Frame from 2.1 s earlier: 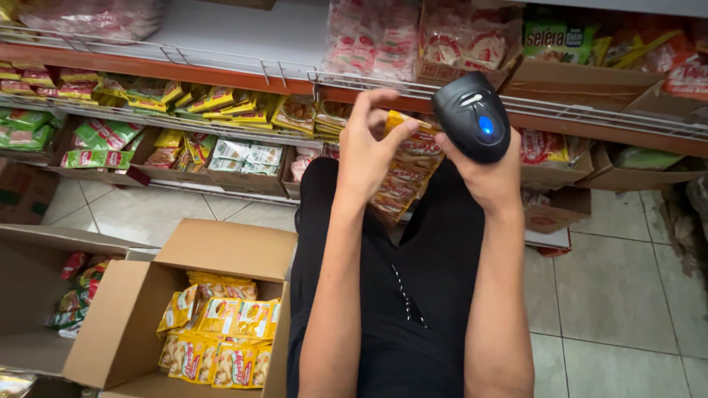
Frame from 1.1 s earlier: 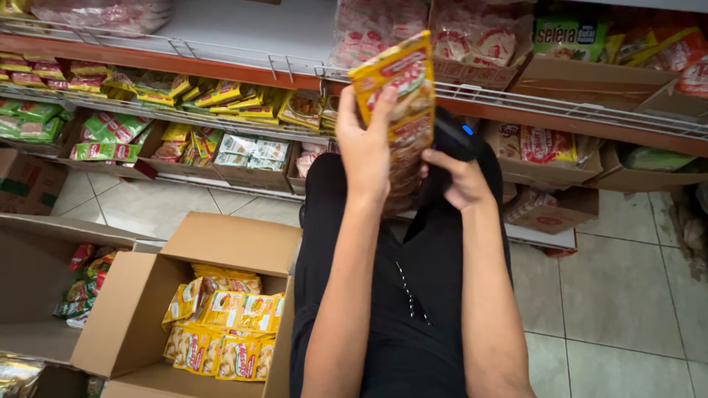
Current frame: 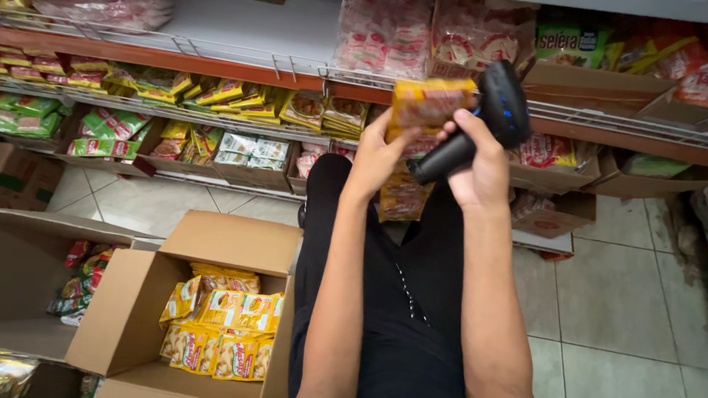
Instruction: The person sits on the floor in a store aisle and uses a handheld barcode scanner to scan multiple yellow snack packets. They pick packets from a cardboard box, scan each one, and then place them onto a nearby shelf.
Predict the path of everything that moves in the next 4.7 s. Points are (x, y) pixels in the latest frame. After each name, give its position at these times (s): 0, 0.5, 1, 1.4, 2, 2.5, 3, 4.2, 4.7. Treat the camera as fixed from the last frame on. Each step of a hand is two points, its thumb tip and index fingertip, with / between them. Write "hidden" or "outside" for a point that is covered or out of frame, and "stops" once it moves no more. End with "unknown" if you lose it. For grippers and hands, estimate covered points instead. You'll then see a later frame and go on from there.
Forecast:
black handheld barcode scanner: (493, 113) (461, 138) (454, 139) (463, 127) (498, 127) (566, 57) outside outside outside
strip of yellow Masako packets: (420, 130) (400, 76) (410, 132) (412, 136) (437, 145) (479, 75) outside outside hidden
left hand: (420, 129)/(419, 106) (402, 90)/(389, 69) (409, 132)/(376, 100) (412, 126)/(397, 93) (427, 125)/(416, 84) (465, 87)/(484, 46) outside outside outside
right hand: (463, 116)/(472, 102) (442, 136)/(438, 130) (448, 137)/(419, 124) (434, 143)/(414, 131) (452, 135)/(455, 113) (506, 67)/(518, 36) outside outside (374, 3)/outside

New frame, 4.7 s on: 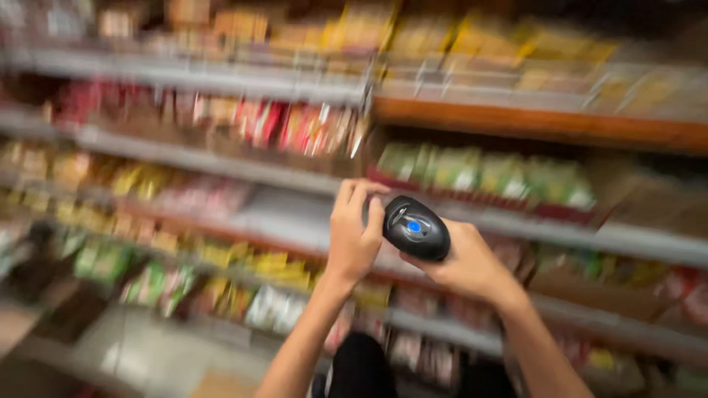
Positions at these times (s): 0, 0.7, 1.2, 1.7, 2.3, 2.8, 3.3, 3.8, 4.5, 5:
black handheld barcode scanner: (415, 229) outside outside outside outside outside outside outside outside outside
left hand: (376, 200)/(382, 191) outside outside outside outside outside outside outside outside outside
right hand: (405, 260)/(409, 235) outside outside outside outside outside outside outside outside outside

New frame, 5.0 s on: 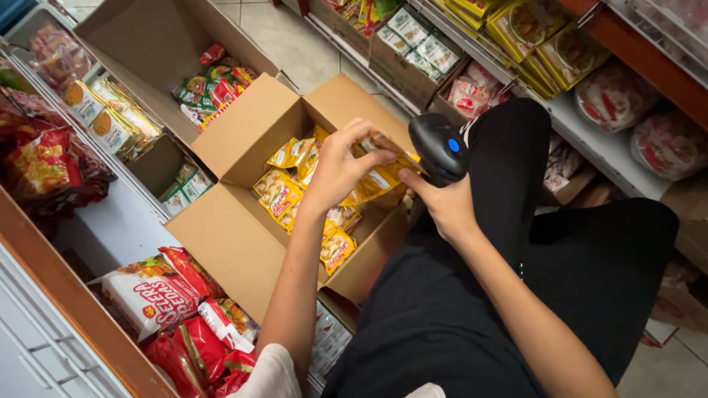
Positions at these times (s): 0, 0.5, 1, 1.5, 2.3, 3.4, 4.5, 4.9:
black handheld barcode scanner: (438, 148) (415, 158) (502, 130) outside (611, 149) (624, 113) (559, 111) (624, 174)
strip of yellow Masako packets: (376, 175) (364, 179) (454, 146) (620, 197) (665, 248) outside (564, 233) (659, 250)
left hand: (390, 157)/(384, 140) (372, 162)/(371, 154) (338, 199)/(342, 181) (473, 219)/(502, 161) (545, 228)/(552, 195) (498, 270)/(496, 222) (424, 310)/(438, 286) (500, 224)/(494, 220)
right hand: (401, 175)/(414, 157) (390, 193)/(397, 171) (449, 161)/(465, 136) (637, 203)/(651, 174) (622, 208)/(590, 184) (628, 161)/(610, 139) (553, 116)/(538, 116) (629, 191)/(584, 171)

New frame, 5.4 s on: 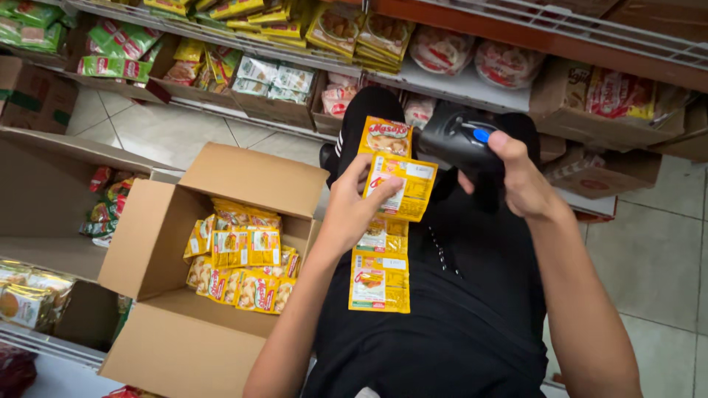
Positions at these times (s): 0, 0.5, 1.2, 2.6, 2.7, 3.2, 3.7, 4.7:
black handheld barcode scanner: (461, 142) (445, 200) (444, 203) (446, 165) (450, 151) (450, 194) (446, 211) (460, 161)
left hand: (398, 182)/(393, 165) (392, 184)/(379, 167) (389, 191)/(376, 164) (385, 207)/(383, 175) (384, 205)/(382, 180) (387, 187)/(381, 168) (391, 187)/(381, 168) (387, 200)/(387, 170)
right hand: (494, 136)/(456, 155) (447, 213)/(449, 200) (444, 225)/(452, 203) (480, 154)/(431, 171) (487, 140)/(435, 155) (456, 214)/(460, 195) (453, 239)/(457, 211) (501, 154)/(441, 168)

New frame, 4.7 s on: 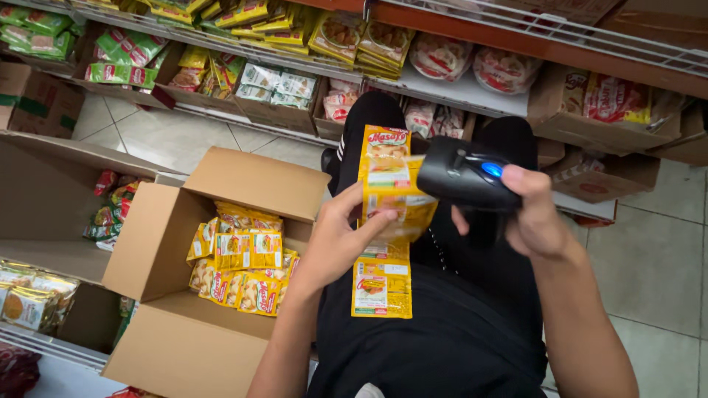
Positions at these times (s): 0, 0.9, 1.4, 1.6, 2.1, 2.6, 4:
black handheld barcode scanner: (469, 177) (449, 226) (459, 213) (475, 214) (461, 194) (454, 227) (463, 197)
left hand: (395, 215)/(395, 185) (394, 202)/(388, 179) (391, 204)/(380, 167) (395, 215)/(372, 150) (396, 202)/(394, 185) (397, 205)/(394, 183) (394, 200)/(394, 183)
right hand: (512, 172)/(450, 183) (456, 258)/(460, 225) (479, 230)/(448, 173) (518, 221)/(446, 206) (477, 209)/(459, 199) (459, 260)/(463, 227) (474, 216)/(471, 202)

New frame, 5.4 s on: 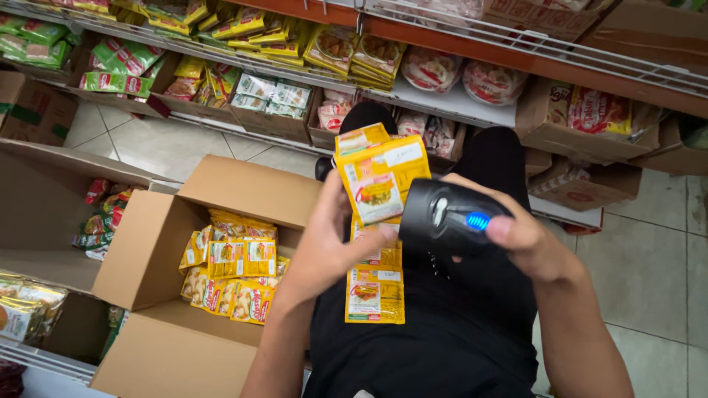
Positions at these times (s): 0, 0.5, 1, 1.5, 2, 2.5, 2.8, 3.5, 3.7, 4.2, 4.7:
black handheld barcode scanner: (456, 219) (479, 178) (469, 206) (457, 234) (454, 223) (459, 206) (458, 201) (455, 239) (456, 240) (455, 225) (485, 178)
left hand: (391, 229)/(373, 165) (388, 205)/(385, 192) (394, 203)/(385, 183) (393, 201)/(384, 183) (383, 205)/(374, 160) (397, 220)/(397, 195) (390, 205)/(394, 191) (399, 213)/(394, 189) (399, 212)/(394, 187) (397, 217)/(392, 174) (404, 216)/(405, 189)
right hand: (495, 226)/(429, 197) (530, 162)/(450, 174) (479, 228)/(482, 216) (464, 269)/(461, 228) (469, 243)/(438, 213) (495, 207)/(449, 216) (486, 208)/(447, 203) (462, 274)/(460, 239) (465, 275)/(462, 236) (478, 233)/(440, 219) (533, 174)/(470, 183)

